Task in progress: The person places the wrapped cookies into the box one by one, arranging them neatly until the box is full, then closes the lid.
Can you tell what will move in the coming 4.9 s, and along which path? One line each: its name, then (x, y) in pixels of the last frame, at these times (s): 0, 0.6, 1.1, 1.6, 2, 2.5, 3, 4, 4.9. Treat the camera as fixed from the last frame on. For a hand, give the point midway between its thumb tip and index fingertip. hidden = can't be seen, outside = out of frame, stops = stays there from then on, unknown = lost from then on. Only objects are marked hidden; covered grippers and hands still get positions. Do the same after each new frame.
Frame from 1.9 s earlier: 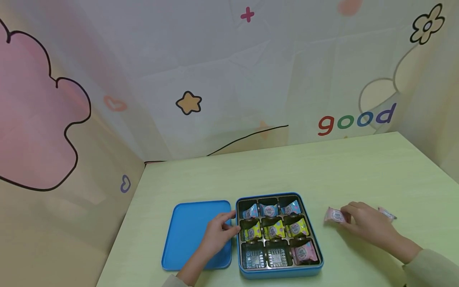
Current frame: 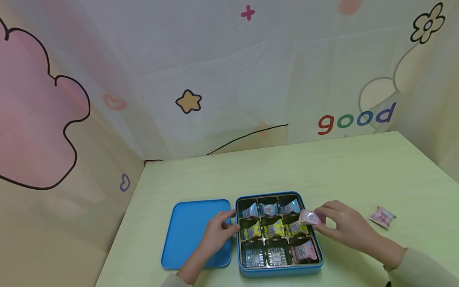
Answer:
pink wrapped cookie: (311, 218) (299, 223) (292, 229) (285, 234) (282, 241) (279, 246) (279, 250) (279, 253) (279, 253)
right hand: (310, 215) (298, 219) (292, 225) (287, 230) (283, 235) (280, 241) (279, 242) (283, 238) (295, 222)

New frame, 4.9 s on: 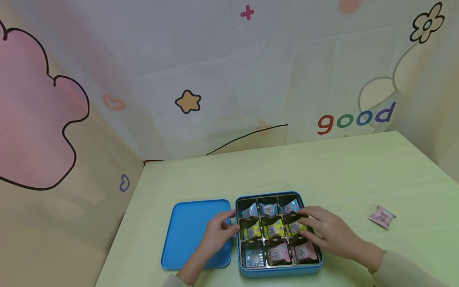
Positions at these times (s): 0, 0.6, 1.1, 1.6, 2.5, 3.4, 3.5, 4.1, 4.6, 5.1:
pink wrapped cookie: (382, 217) (382, 217) (382, 217) (382, 217) hidden (376, 217) (375, 217) (369, 209) (364, 204) (353, 210)
right hand: (295, 222) (306, 213) (320, 207) (332, 205) (354, 206) (367, 211) (368, 210) (360, 205) (354, 196) (359, 195)

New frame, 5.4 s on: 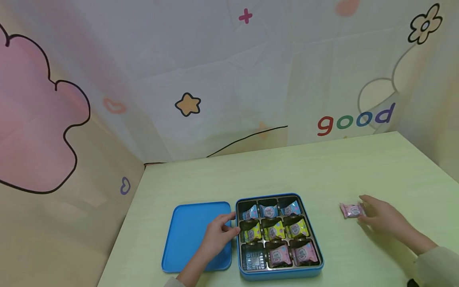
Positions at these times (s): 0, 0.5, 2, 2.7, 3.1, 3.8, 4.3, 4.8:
pink wrapped cookie: (352, 210) (351, 211) (341, 204) (331, 204) (324, 207) (309, 214) (298, 218) (287, 226)
right hand: (352, 204) (350, 208) (340, 203) (332, 205) (325, 206) (312, 211) (301, 214) (291, 222)

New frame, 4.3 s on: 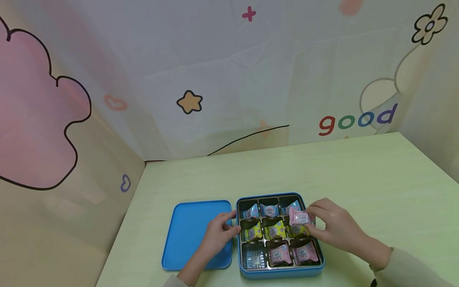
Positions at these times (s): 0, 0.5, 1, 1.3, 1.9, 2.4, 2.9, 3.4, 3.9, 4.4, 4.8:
pink wrapped cookie: (300, 218) (288, 225) (278, 230) (273, 233) (267, 236) (260, 240) (254, 248) (250, 251) (250, 256) stops
right hand: (302, 214) (292, 221) (284, 226) (278, 228) (273, 230) (267, 234) (262, 241) (260, 246) (257, 245) stops

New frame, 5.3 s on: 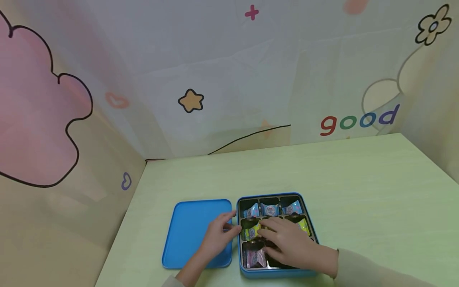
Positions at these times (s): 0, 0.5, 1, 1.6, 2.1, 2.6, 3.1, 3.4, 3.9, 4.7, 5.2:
blue square cookie tin with divided tray: (279, 234) (279, 234) (279, 234) (280, 232) (283, 227) stops
left hand: (241, 212) (241, 215) (240, 216) (241, 217) (245, 211) (245, 211) (237, 212) (232, 212) (224, 212) (205, 209) (196, 210)
right hand: (261, 233) (282, 213) (298, 206) (301, 204) (304, 199) (304, 198) (289, 195) (276, 195) (256, 197) (234, 205) (229, 209)

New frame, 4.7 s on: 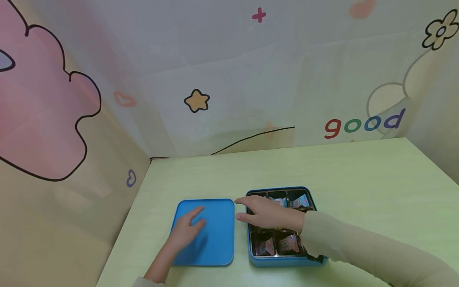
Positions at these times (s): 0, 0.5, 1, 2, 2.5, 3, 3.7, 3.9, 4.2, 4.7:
blue square tin lid: (202, 232) (202, 232) (202, 232) (202, 232) (202, 233) (200, 230) (197, 225) stops
left hand: (209, 208) (200, 208) (191, 208) (183, 211) (181, 213) (176, 212) (170, 208) stops
right hand: (237, 204) (232, 208) (226, 209) (229, 217) (232, 221) (228, 215) (227, 197) (227, 195) (228, 192) (229, 191)

